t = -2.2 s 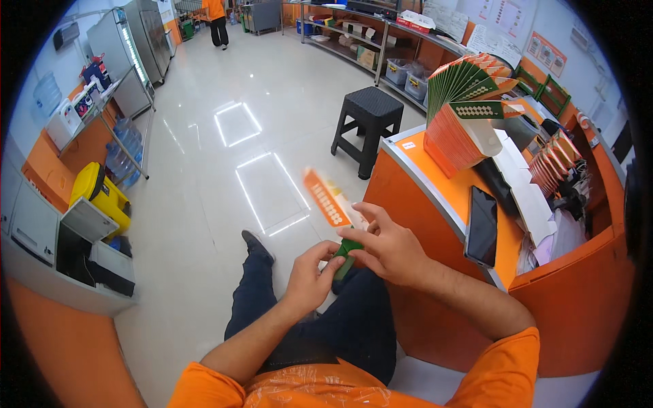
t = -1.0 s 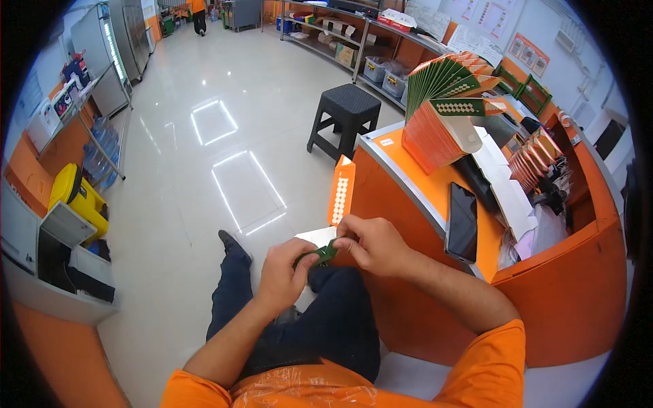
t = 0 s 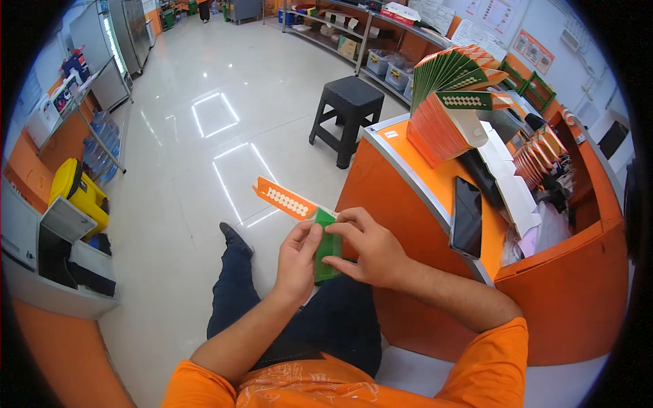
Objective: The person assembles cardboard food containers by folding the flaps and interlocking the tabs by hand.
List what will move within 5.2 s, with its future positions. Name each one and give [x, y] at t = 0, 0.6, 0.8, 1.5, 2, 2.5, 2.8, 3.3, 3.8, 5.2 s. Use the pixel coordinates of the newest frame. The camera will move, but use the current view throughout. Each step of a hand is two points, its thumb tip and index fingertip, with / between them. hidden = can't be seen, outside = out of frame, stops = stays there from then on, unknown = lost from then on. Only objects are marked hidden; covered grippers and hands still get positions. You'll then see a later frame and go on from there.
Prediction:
orange, green and white cardboard food container: [320, 226] [303, 221] [299, 225] [285, 233] [284, 244] [320, 210] [348, 185] [326, 229] hidden [516, 104]
left hand: [314, 227]/[324, 221] [315, 221]/[312, 207] [315, 223]/[309, 209] [323, 231]/[315, 219] [323, 242]/[324, 224] [364, 270]/[361, 223] [295, 234]/[252, 168] [291, 199]/[298, 192] [462, 101]/[438, 38] [449, 78]/[437, 47]
right hand: [331, 258]/[332, 230] [344, 233]/[342, 214] [346, 232]/[340, 217] [339, 233]/[335, 227] [337, 238]/[339, 234] [353, 205]/[343, 196] [359, 207]/[342, 189] [362, 199]/[345, 182] [606, 132]/[591, 125] [495, 89]/[498, 84]

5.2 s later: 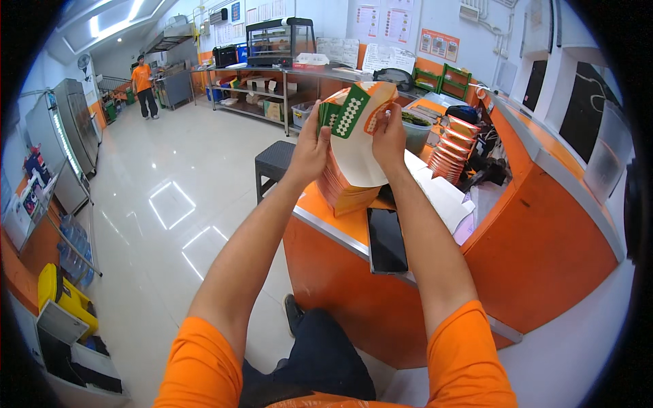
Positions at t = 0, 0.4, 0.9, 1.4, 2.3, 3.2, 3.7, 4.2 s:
orange, green and white cardboard food container: [357, 138] [350, 142] [348, 144] [353, 146] [345, 156] stops
yellow, orange and green cardboard food container: [437, 194] [437, 194] [437, 194] [437, 194] [421, 182] [189, 239] [204, 287] [227, 298]
left hand: [330, 127]/[314, 103] [318, 140]/[300, 133] [327, 150]/[310, 144] [331, 169]/[306, 156] [330, 170]/[308, 160] [181, 306]/[204, 267] [200, 305]/[206, 294] [230, 311]/[230, 303]
right hand: [380, 114]/[383, 107] [373, 121]/[372, 117] [371, 133]/[371, 125] [389, 130]/[389, 126] [416, 176]/[419, 173] [267, 221]/[266, 214] [251, 279]/[246, 247] [236, 265]/[224, 259]

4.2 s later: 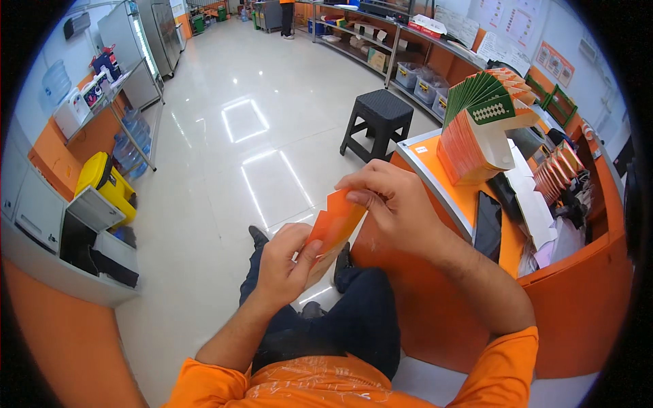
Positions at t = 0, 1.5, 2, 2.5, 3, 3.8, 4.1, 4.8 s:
yellow, orange and green cardboard food container: [332, 230] [336, 218] [320, 212] [323, 194] [330, 195] [344, 197] [343, 201] [337, 213]
left hand: [320, 244]/[322, 235] [306, 211]/[329, 211] [320, 226]/[323, 219] [334, 235]/[331, 212] [341, 240]/[339, 220] [337, 235]/[337, 219] [336, 235]/[334, 219] [343, 246]/[344, 228]
right hand: [355, 196]/[345, 185] [354, 253]/[354, 230] [357, 237]/[355, 228] [356, 241]/[356, 230] [354, 250]/[361, 241] [358, 241]/[360, 235] [356, 241]/[359, 236] [356, 244]/[355, 239]

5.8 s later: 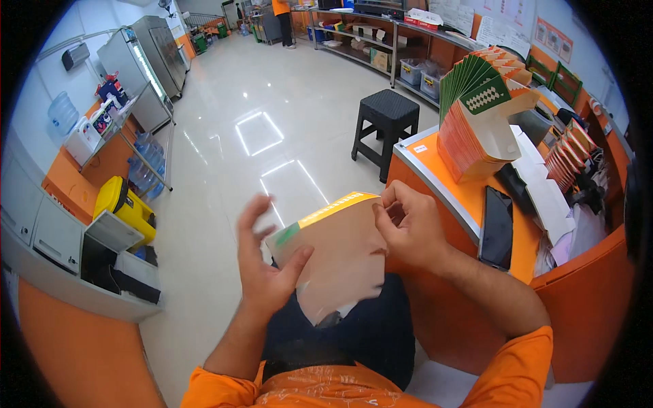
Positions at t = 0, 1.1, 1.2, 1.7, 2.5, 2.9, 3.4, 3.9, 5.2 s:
yellow, orange and green cardboard food container: [335, 250] [355, 215] [355, 214] [359, 213] [370, 212] [370, 213] [372, 215] [379, 212] [359, 239]
left hand: [304, 243]/[279, 209] [325, 245]/[334, 203] [331, 245]/[336, 204] [329, 232]/[328, 225] [346, 243]/[349, 234] [345, 241]/[345, 236] [346, 241]/[346, 236] [350, 250]/[350, 241] [328, 223]/[321, 224]
right hand: [375, 207]/[385, 209] [355, 220]/[352, 220] [355, 227]/[352, 224] [359, 233]/[362, 230] [358, 237]/[352, 235] [357, 239]/[352, 239] [356, 238]/[352, 235] [362, 239]/[357, 236] [352, 255]/[351, 251]

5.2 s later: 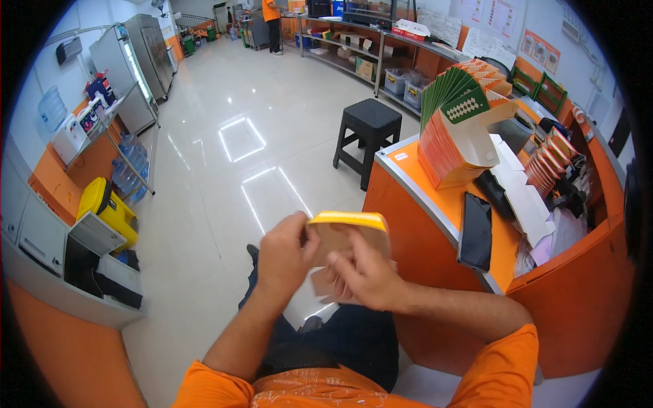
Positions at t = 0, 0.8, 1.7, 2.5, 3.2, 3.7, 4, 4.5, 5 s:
yellow, orange and green cardboard food container: [342, 243] [319, 209] [300, 236] [296, 229] [311, 223] [313, 222] [315, 221] [312, 224] [309, 229]
left hand: [312, 227]/[305, 228] [272, 224]/[246, 206] [315, 227]/[329, 230] [341, 255]/[340, 236] [335, 240]/[332, 229] [330, 241]/[328, 228] [332, 243]/[329, 230] [334, 246]/[329, 233] [335, 249]/[331, 238]
right hand: [335, 258]/[333, 254] [361, 217]/[352, 197] [349, 252]/[334, 226] [340, 256]/[337, 219] [344, 233]/[341, 230] [341, 235]/[339, 238] [340, 242]/[340, 241] stops

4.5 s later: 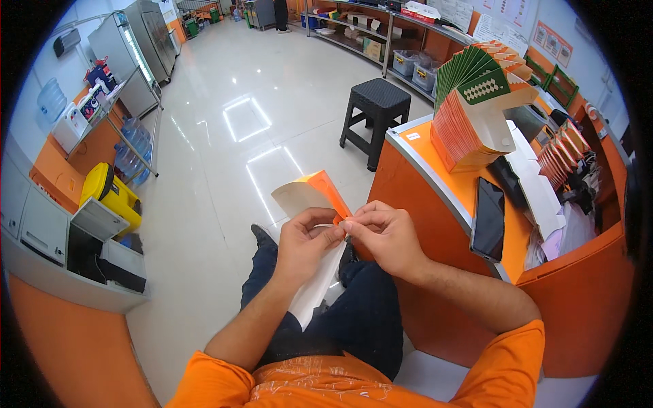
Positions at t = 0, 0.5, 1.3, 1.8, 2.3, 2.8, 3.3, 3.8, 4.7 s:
yellow, orange and green cardboard food container: [318, 204] [315, 210] [322, 209] [320, 211] [320, 212] [313, 214] [331, 257] [351, 250] [298, 168]
left hand: [341, 228]/[336, 214] [342, 232]/[338, 219] [344, 234]/[339, 222] [342, 232]/[338, 222] [345, 234]/[339, 223] [340, 233]/[334, 223] [339, 232]/[336, 225] [329, 248]/[345, 229] [300, 243]/[303, 235]
right hand: [348, 226]/[345, 226] [346, 227]/[344, 227] [351, 232]/[357, 228] [351, 233]/[353, 227] [351, 233]/[354, 232] [348, 232]/[344, 226] [346, 232]/[347, 228] [364, 216]/[370, 216] [370, 184]/[364, 202]

